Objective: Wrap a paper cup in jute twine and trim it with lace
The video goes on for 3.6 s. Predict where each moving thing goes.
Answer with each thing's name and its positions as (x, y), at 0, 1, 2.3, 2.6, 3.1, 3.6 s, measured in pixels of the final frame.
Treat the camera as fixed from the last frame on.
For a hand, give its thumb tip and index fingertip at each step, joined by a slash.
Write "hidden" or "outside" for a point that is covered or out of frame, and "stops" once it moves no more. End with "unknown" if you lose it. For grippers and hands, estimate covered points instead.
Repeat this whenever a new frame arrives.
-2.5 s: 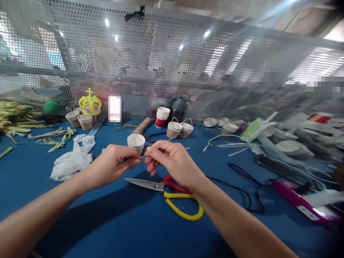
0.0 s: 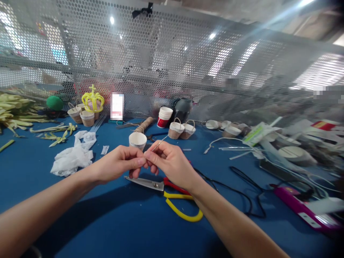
right hand: (143, 151)/(147, 157) (154, 139)/(156, 145) (148, 146)/(151, 150) (150, 143)/(153, 146) (149, 146)/(151, 149) (147, 146)/(150, 148)

